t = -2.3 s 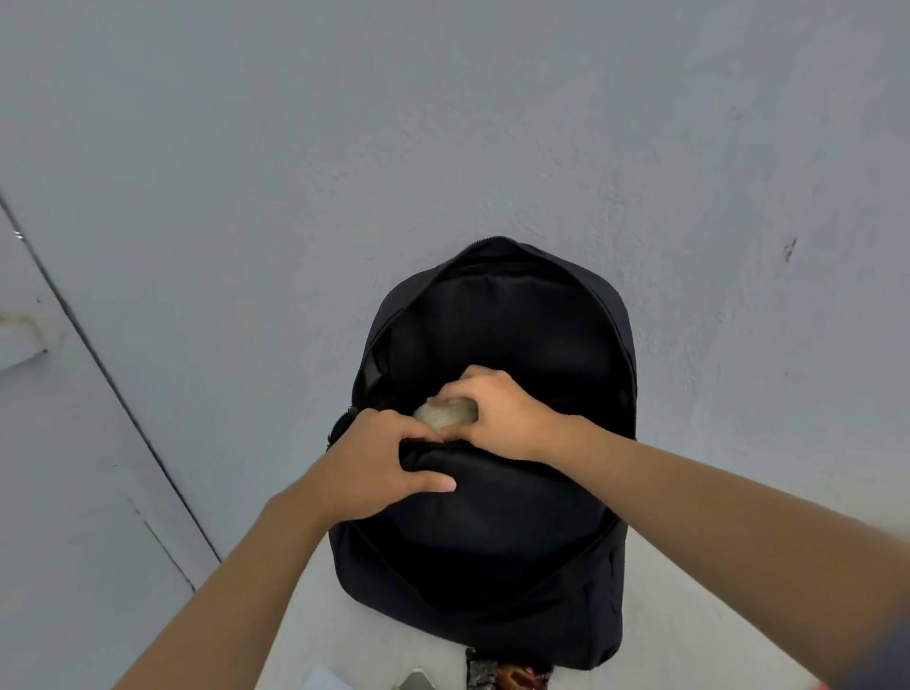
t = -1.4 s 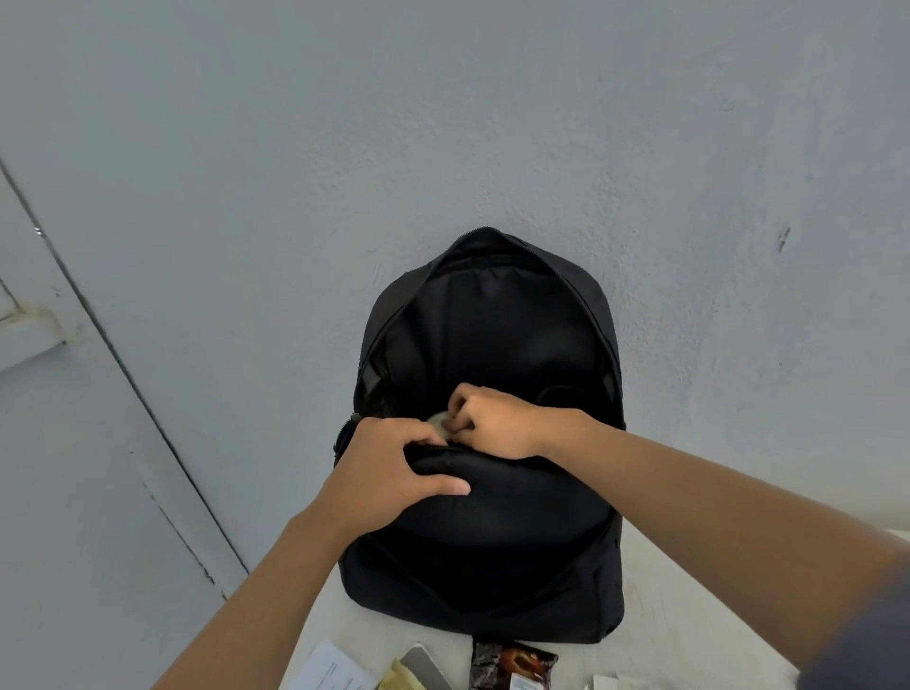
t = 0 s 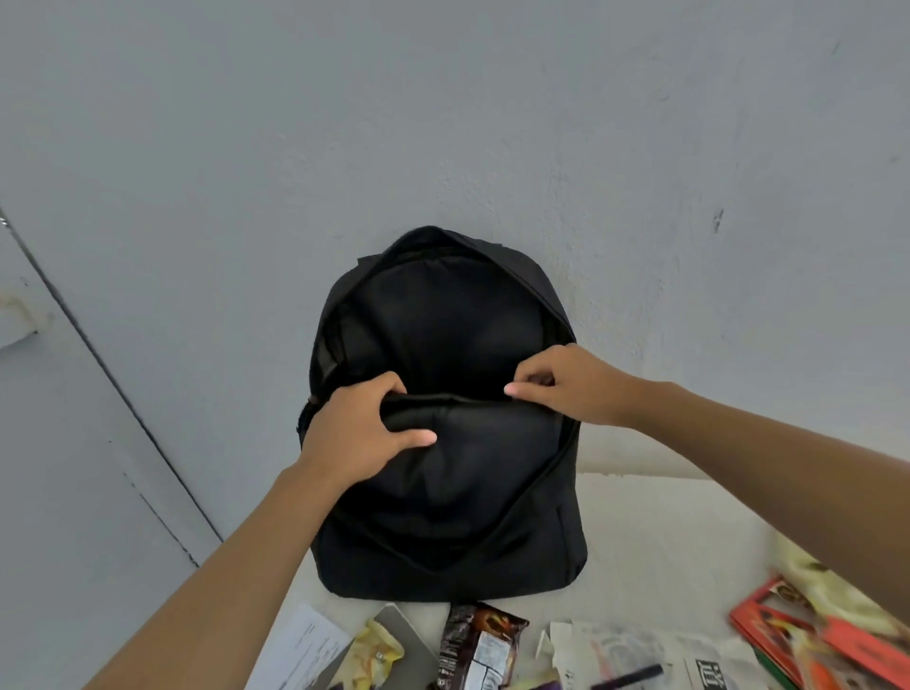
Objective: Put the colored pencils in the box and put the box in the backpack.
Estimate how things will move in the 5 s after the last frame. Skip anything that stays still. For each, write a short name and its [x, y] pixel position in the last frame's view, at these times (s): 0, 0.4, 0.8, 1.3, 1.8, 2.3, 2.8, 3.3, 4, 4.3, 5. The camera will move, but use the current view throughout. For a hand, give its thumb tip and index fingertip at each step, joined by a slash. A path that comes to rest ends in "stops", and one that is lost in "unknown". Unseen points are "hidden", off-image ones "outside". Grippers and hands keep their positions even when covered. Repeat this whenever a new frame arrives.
red colour pencil box sleeve: [771, 617] [771, 617] [771, 617] [771, 617] [780, 605] [826, 585] [852, 601] [785, 593] [865, 615] [847, 604] [859, 612]
white inner pencil tray with red flaps: [867, 649] [867, 649] [867, 649] [867, 649] [869, 660] [874, 594] [901, 583] [801, 521] [808, 483] [797, 456] [788, 456]
left hand: [436, 431]/[406, 403] [457, 455]/[445, 391] [467, 452]/[480, 397] [756, 583]/[785, 589] [803, 627]/[756, 581] [813, 555]/[798, 559] [833, 549]/[806, 538] [762, 557]/[746, 540] [838, 567]/[830, 554] [821, 570]/[820, 551] [827, 570]/[824, 558]
right hand: [502, 390]/[516, 406] [505, 446]/[510, 404] [585, 437]/[575, 405] outside outside/[890, 651] outside outside [850, 529]/[836, 517] [854, 525]/[832, 448] [838, 500]/[863, 418] [838, 490]/[869, 413]

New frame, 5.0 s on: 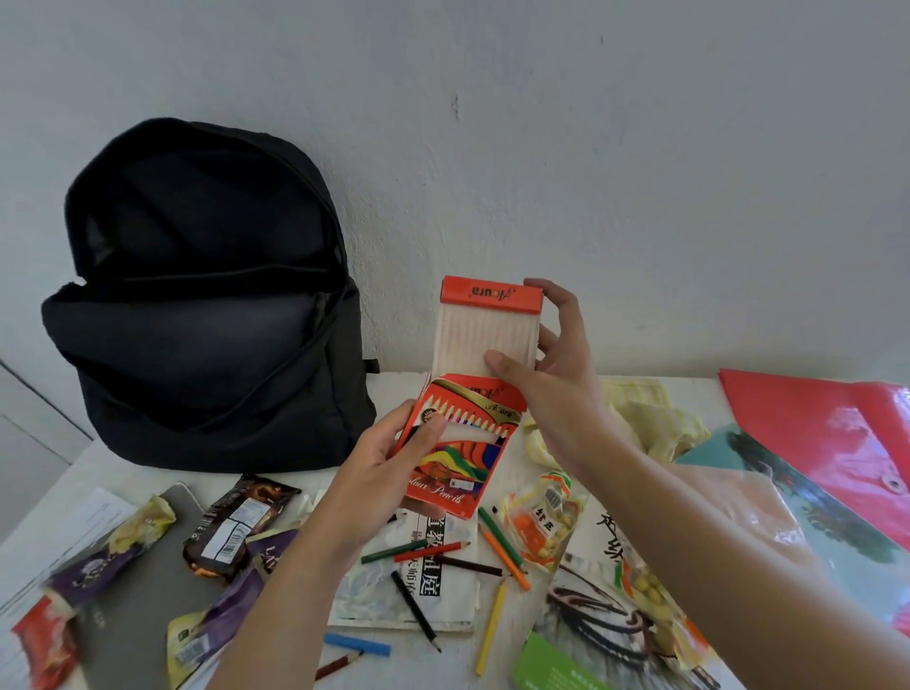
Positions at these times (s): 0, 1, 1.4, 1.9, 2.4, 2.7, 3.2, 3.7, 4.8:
red colour pencil box sleeve: [458, 447] [446, 435] [428, 455] [411, 457] [408, 473] [407, 464] [411, 495] [365, 461] [399, 452]
white inner pencil tray with red flaps: [486, 336] [464, 359] [450, 371] [430, 365] [419, 383] [408, 387] [470, 338] [484, 429] [507, 439]
left hand: [442, 416]/[459, 411] [424, 393]/[448, 398] [413, 406]/[431, 415] [393, 409]/[413, 408] [382, 421]/[396, 418] [380, 420]/[393, 409] [394, 444]/[404, 428] [374, 420]/[382, 419] [417, 399]/[424, 406]
right hand: [489, 357]/[526, 290] [480, 366]/[487, 332] [467, 377]/[467, 353] [461, 344]/[445, 359] [447, 364]/[441, 364] [428, 395]/[430, 389] [509, 331]/[517, 310] [464, 381]/[461, 363] [449, 420]/[456, 370]

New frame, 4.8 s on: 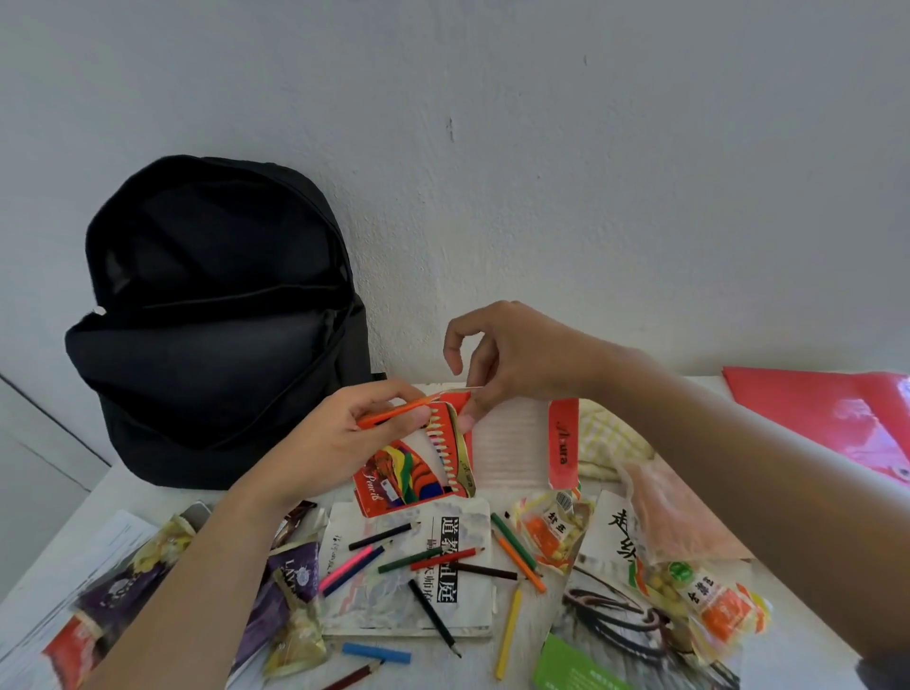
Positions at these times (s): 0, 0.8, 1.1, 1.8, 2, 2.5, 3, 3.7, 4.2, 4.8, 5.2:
red colour pencil box sleeve: [412, 458] [410, 427] [427, 446] [433, 439] [428, 436] [418, 457] [412, 438] [425, 426] [424, 439] [399, 529] [372, 564]
white inner pencil tray with red flaps: [515, 441] [504, 406] [507, 406] [461, 333] [460, 330] [463, 307] [462, 323] [453, 324] [445, 356] [410, 420] [364, 464]
left hand: [427, 407]/[434, 414] [410, 381]/[420, 386] [435, 387]/[437, 388] [408, 375]/[453, 397] [417, 371]/[468, 411] [421, 392]/[453, 427] [422, 385]/[453, 403] [428, 370]/[462, 393] [432, 375]/[455, 382] [419, 473]/[398, 402] [381, 509]/[349, 449]
right hand: [458, 426]/[463, 378] [466, 350]/[442, 343] [458, 356]/[434, 358] [478, 327]/[463, 297] [477, 322]/[460, 289] [487, 292]/[478, 255] [480, 304]/[468, 274] [464, 313]/[451, 283] [451, 366]/[438, 327] [433, 384]/[420, 389] [499, 516]/[498, 520]

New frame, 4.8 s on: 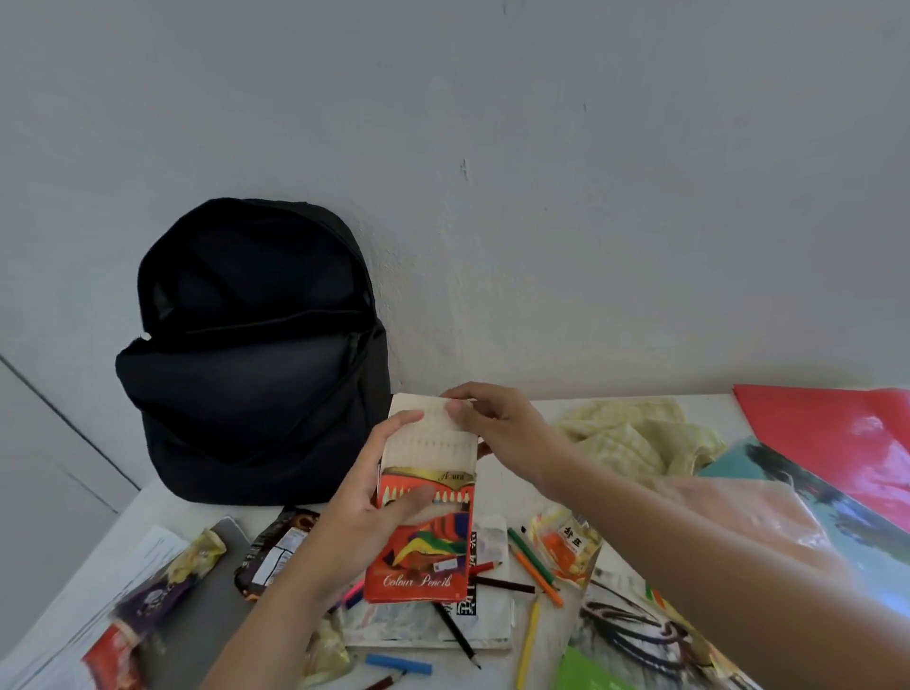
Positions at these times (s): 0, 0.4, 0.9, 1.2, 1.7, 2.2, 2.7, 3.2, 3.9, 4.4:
red colour pencil box sleeve: [422, 535] [395, 573] [414, 570] [416, 572] [413, 573] [408, 577] [412, 582] [410, 576] stops
white inner pencil tray with red flaps: [431, 434] [387, 477] [403, 491] [404, 487] [401, 487] [395, 488] [408, 493] [403, 490] stops
bright green pencil: [529, 555] [529, 555] [511, 538] [514, 521] [414, 495] [421, 508] [439, 512] [431, 509] [424, 502] [425, 498]
red pencil: [483, 568] [483, 568] [483, 568] [483, 568] [483, 568] [483, 568] [483, 568] [464, 571] [458, 529] [421, 469]
left hand: [440, 483]/[420, 416] [403, 520]/[373, 462] [418, 524]/[394, 472] [418, 523]/[390, 471] [418, 528]/[387, 478] [414, 522]/[380, 476] [420, 530]/[392, 479] [413, 528]/[386, 481] stops
right hand: [451, 400]/[439, 406] [516, 531]/[515, 535] [520, 533]/[521, 534] [514, 497]/[512, 505] [444, 483]/[430, 480] [432, 485]/[428, 471] [449, 498]/[441, 484] [465, 574]/[461, 562] [472, 526]/[461, 527] [431, 463]/[437, 441]

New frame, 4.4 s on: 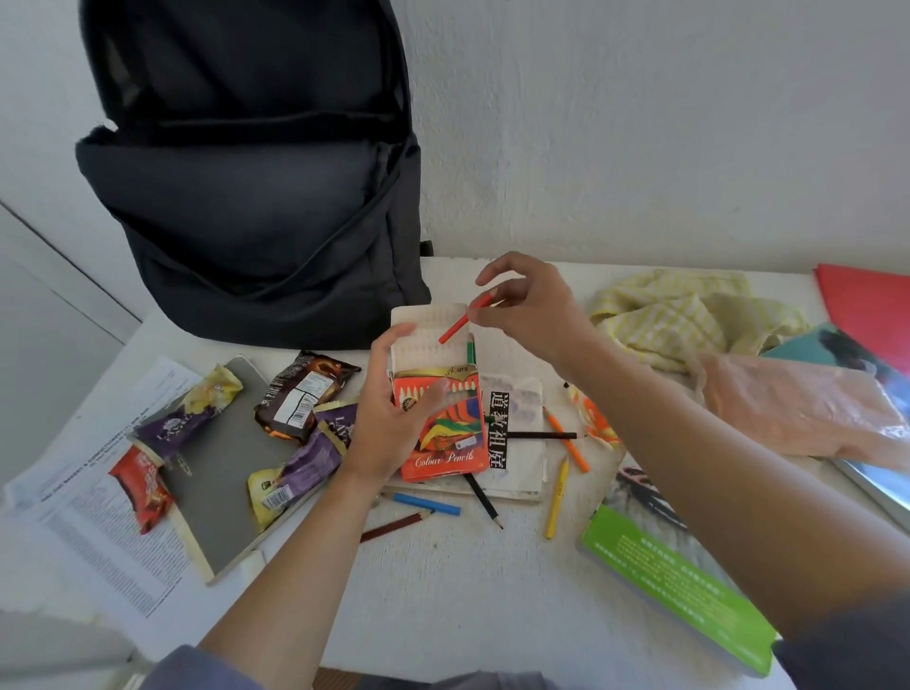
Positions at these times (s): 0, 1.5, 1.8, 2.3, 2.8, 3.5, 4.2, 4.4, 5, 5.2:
red colour pencil box sleeve: [441, 423] [439, 423] [436, 417] [412, 383] [359, 409] [405, 406] [343, 415] [313, 420] [302, 425] [305, 427]
white inner pencil tray with red flaps: [431, 339] [427, 339] [423, 334] [402, 294] [339, 321] [397, 309] [336, 310] [296, 314] [285, 321] [291, 323]
bright green pencil: [471, 350] [470, 358] [462, 340] [446, 310] [380, 327] [445, 330] [373, 332] [351, 332] [340, 342] [343, 343]
red pencil: [466, 319] [460, 336] [452, 327] [438, 310] [371, 330] [436, 332] [364, 333] [342, 333] [332, 342] [334, 344]
dark green pencil: hidden hidden hidden [479, 418] [442, 410] [440, 310] [373, 331] [332, 334] [322, 343] [325, 345]
pink pencil: hidden hidden hidden hidden hidden hidden [389, 404] [389, 404] [391, 419] [383, 384]
left hand: [446, 381]/[416, 331] [441, 374]/[413, 327] [435, 366]/[405, 324] [409, 329]/[381, 288] [345, 355]/[319, 323] [406, 350]/[369, 296] [345, 350]/[298, 294] [310, 355]/[258, 301] [299, 363]/[253, 309] [304, 365]/[258, 312]
right hand: [472, 315]/[481, 291] [453, 348]/[454, 318] [454, 346]/[448, 345] [481, 371]/[474, 366] [460, 406]/[458, 409] [429, 296]/[445, 277] [370, 321]/[369, 306] [410, 315]/[405, 319] [401, 406]/[392, 401] [411, 372]/[403, 371]

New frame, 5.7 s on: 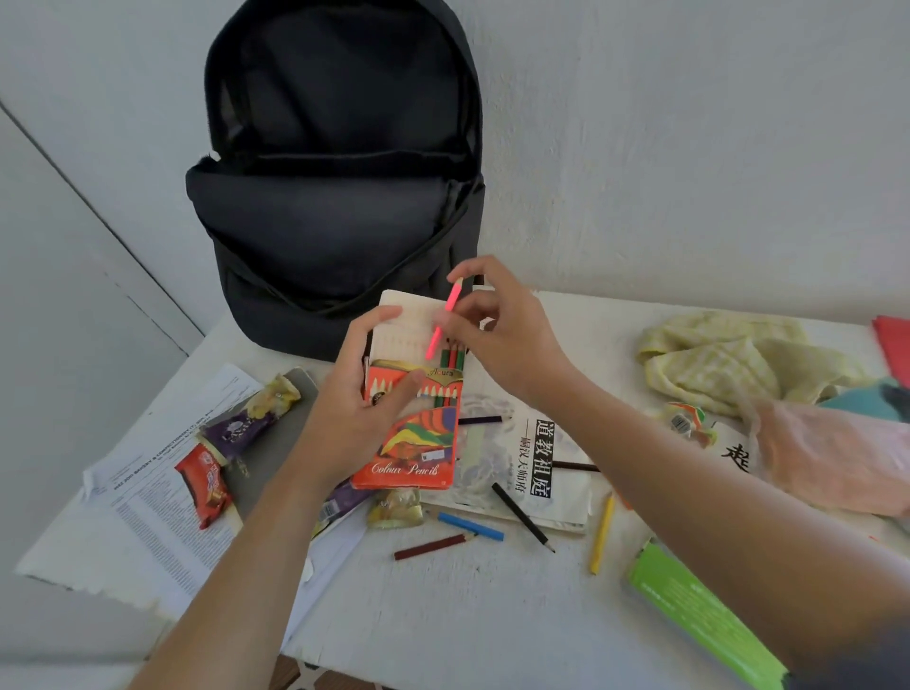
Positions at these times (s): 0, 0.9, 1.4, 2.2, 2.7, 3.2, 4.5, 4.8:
red colour pencil box sleeve: [409, 425] [334, 429] [319, 440] [405, 441] [393, 437] [386, 430] [423, 430] [419, 432]
white inner pencil tray with red flaps: [415, 329] [329, 335] [309, 343] [420, 339] [387, 335] [393, 330] [434, 322] [425, 323]
bright green pencil: [461, 360] [376, 352] [359, 362] [470, 380] [454, 370] [438, 361] [485, 369] hidden
red pencil: [452, 359] [367, 353] [349, 363] [462, 379] [446, 369] [431, 360] [479, 368] hidden
dark green pencil: [444, 357] [359, 354] [340, 364] [452, 377] [437, 368] [423, 359] [473, 366] hidden
pink pencil: [444, 319] [350, 360] [322, 372] [439, 383] [406, 425] [414, 358] [480, 373] [470, 414]
dark blue pencil: [432, 461] [432, 461] [415, 356] [431, 337] [410, 351] [407, 356] [461, 362] [450, 401]
dark purple pencil: [481, 420] [481, 420] [481, 420] [481, 420] [481, 420] [481, 420] [460, 315] [449, 358]
left hand: [421, 371]/[400, 314] [338, 370]/[299, 318] [321, 382]/[279, 332] [430, 379]/[410, 303] [399, 361]/[378, 306] [394, 361]/[373, 311] [446, 358]/[433, 296] [439, 357]/[425, 302]
right hand: [440, 315]/[450, 286] [438, 428]/[434, 412] [440, 374]/[434, 372] [434, 306]/[440, 283] [407, 346]/[415, 327] [478, 358]/[477, 363] [436, 325]/[459, 287] [440, 337]/[446, 330]

